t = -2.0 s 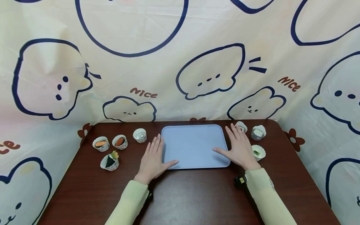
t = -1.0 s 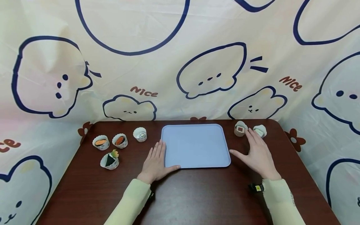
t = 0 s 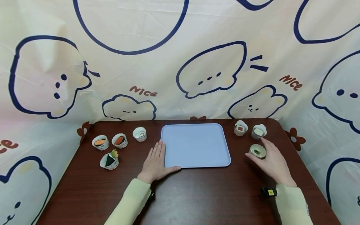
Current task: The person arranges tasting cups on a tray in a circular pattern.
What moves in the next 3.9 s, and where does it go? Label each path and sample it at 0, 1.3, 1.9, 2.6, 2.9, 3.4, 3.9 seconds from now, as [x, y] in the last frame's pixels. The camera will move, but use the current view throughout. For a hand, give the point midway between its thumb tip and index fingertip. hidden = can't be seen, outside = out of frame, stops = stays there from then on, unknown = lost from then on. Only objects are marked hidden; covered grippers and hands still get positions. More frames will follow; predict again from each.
white paper cup with green-centered sushi: [258, 152] [257, 152] [256, 151] [248, 146] [244, 144] [239, 141] [233, 140]
right hand: [251, 146] [253, 151] [252, 149] [244, 144] [240, 142] [236, 140] [230, 137]

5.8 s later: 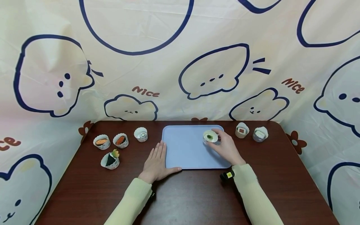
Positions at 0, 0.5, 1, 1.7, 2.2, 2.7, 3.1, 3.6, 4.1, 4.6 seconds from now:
white paper cup with green-centered sushi: [210, 137] [207, 131] [202, 128] [197, 128] stops
right hand: [206, 136] [202, 130] [197, 127] [193, 127] [191, 128] [191, 128] [192, 128] [195, 128] [197, 128] [199, 128]

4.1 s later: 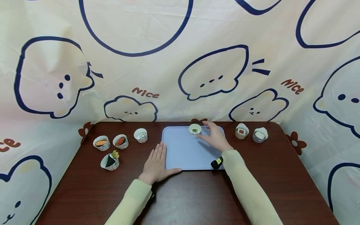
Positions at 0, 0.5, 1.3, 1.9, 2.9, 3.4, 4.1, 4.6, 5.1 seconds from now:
right hand: [196, 129] [199, 128] [204, 129] [210, 129] [221, 130] [229, 131] [240, 129] [248, 127] [256, 125]

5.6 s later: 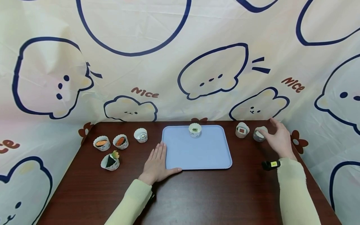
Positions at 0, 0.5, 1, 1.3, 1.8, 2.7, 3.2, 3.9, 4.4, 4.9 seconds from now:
right hand: [262, 123] [262, 125] [259, 131] [259, 133] stops

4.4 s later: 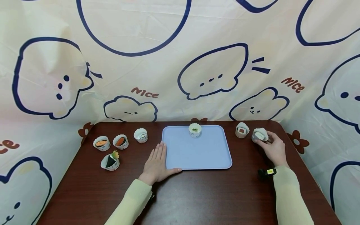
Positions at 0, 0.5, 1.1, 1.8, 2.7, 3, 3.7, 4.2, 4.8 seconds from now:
paper cup with white sushi piece: [260, 136] [259, 136] [258, 134] [253, 132] [247, 130] [244, 130] [235, 131] [230, 131] [224, 133]
right hand: [257, 135] [257, 135] [255, 134] [251, 131] [243, 130] [241, 130] [233, 130] [226, 132] [221, 133]

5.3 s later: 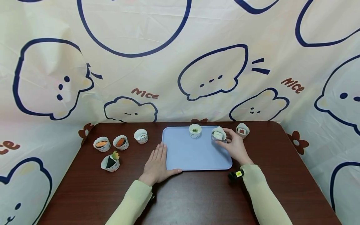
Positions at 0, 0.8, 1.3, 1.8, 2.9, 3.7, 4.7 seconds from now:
paper cup with white sushi piece: [218, 136] [210, 137] stops
right hand: [215, 136] [205, 137] [204, 137] [204, 138] [205, 136] [211, 134] [220, 133]

